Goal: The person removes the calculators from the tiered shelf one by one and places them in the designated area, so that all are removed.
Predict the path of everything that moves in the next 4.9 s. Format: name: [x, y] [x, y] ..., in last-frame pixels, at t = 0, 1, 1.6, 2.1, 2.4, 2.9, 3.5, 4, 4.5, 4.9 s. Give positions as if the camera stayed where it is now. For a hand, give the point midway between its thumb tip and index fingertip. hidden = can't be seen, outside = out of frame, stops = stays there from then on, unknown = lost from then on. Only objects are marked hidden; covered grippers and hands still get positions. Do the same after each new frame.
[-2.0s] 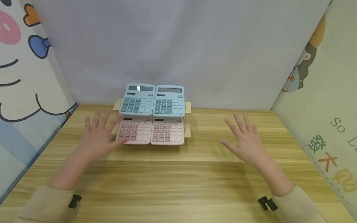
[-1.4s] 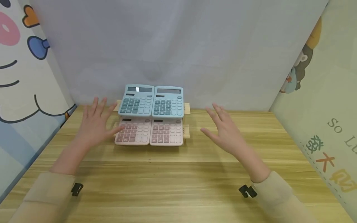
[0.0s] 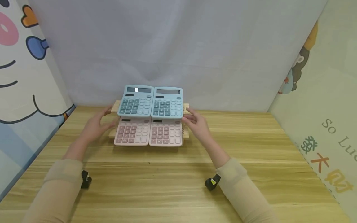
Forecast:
light blue calculator: [167, 103] [168, 103] [172, 105] [173, 107] [173, 107] [181, 106] [190, 103] [202, 103] [209, 106] [211, 111]
left hand: [116, 113] [117, 125] stops
right hand: [182, 113] [179, 112] [183, 114] [185, 115] [186, 116] [193, 115] [202, 113] [212, 114] [218, 116] [219, 120]

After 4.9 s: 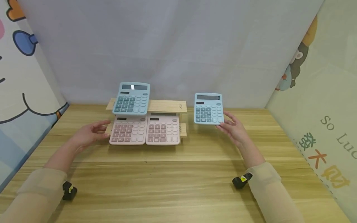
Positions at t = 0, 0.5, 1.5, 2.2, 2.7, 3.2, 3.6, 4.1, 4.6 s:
light blue calculator: [209, 108] [211, 111] [209, 114] stops
right hand: [217, 117] [219, 119] [217, 120] [216, 122] [216, 124] [216, 120] [213, 117] [208, 114] [198, 111]

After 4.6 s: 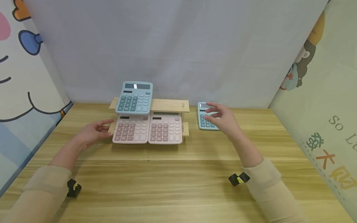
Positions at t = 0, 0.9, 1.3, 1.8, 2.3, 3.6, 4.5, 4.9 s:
right hand: [201, 110] [175, 109] [165, 109] [157, 109] [154, 110] [147, 107] stops

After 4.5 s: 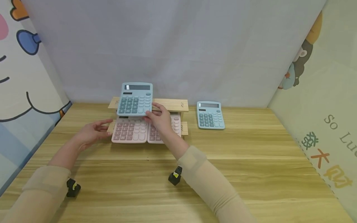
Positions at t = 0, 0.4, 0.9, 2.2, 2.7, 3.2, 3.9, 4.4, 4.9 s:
light blue calculator: [136, 99] [136, 101] [136, 101] [146, 101] [153, 100] [163, 97] [186, 94] [204, 91] [221, 91]
right hand: [149, 107] [148, 109] [148, 111] [159, 109] [167, 109] [178, 107] [199, 105] [217, 105] [232, 105]

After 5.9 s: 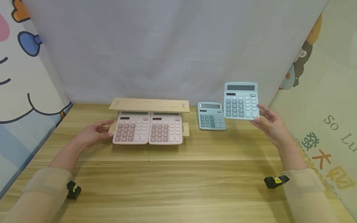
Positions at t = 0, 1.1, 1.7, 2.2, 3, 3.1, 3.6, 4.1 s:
light blue calculator: [242, 100] [242, 113] [240, 115] [239, 116] stops
right hand: [248, 111] [248, 119] [246, 121] [245, 121] [245, 123] [245, 123] [245, 123] [245, 117]

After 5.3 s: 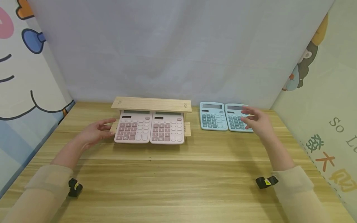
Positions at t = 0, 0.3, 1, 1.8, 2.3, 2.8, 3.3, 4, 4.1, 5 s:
right hand: [235, 112] [230, 112] [214, 116] [193, 128] [183, 137] [181, 134] [178, 134] [179, 135] [179, 135] [179, 139]

